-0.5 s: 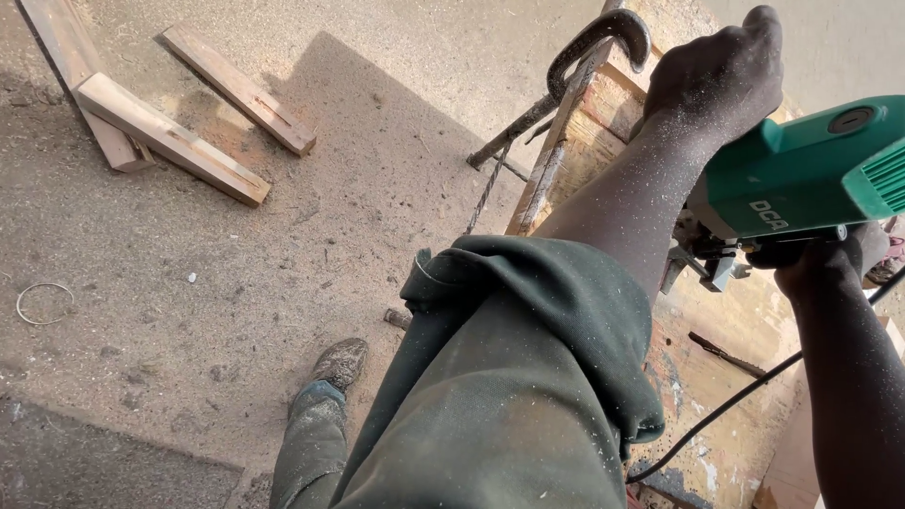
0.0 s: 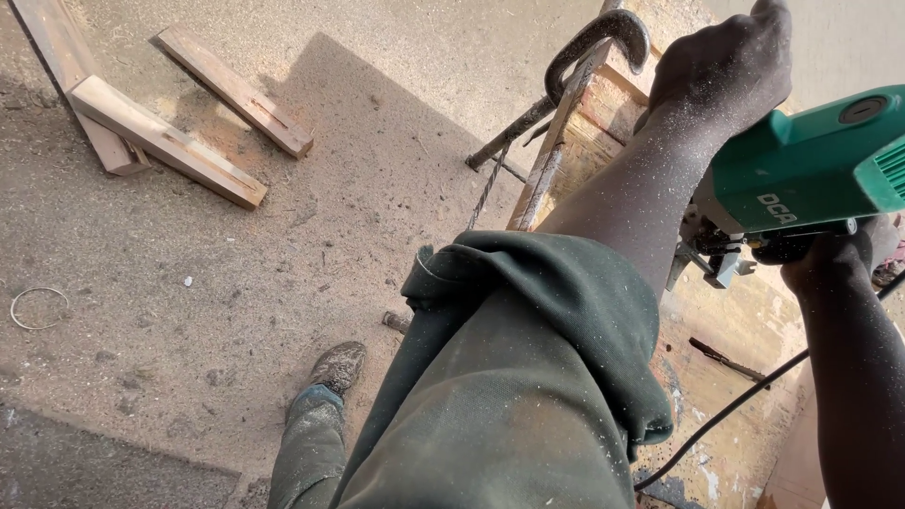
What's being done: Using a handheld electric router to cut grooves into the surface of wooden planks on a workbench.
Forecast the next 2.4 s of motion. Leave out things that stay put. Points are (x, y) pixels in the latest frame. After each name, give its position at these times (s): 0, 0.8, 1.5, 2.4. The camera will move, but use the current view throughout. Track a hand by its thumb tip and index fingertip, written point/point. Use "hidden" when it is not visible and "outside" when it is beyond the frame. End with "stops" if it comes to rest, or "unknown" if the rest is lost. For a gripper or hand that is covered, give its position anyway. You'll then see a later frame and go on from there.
green DCA electric router: (789, 175) (795, 242) (728, 467) (680, 432)
left hand: (747, 43)/(736, 59) (777, 101)/(761, 93) (679, 269)/(662, 251) (635, 289)/(620, 249)
right hand: outside/(901, 202) (864, 276)/(861, 276) outside (769, 463)/(799, 500)

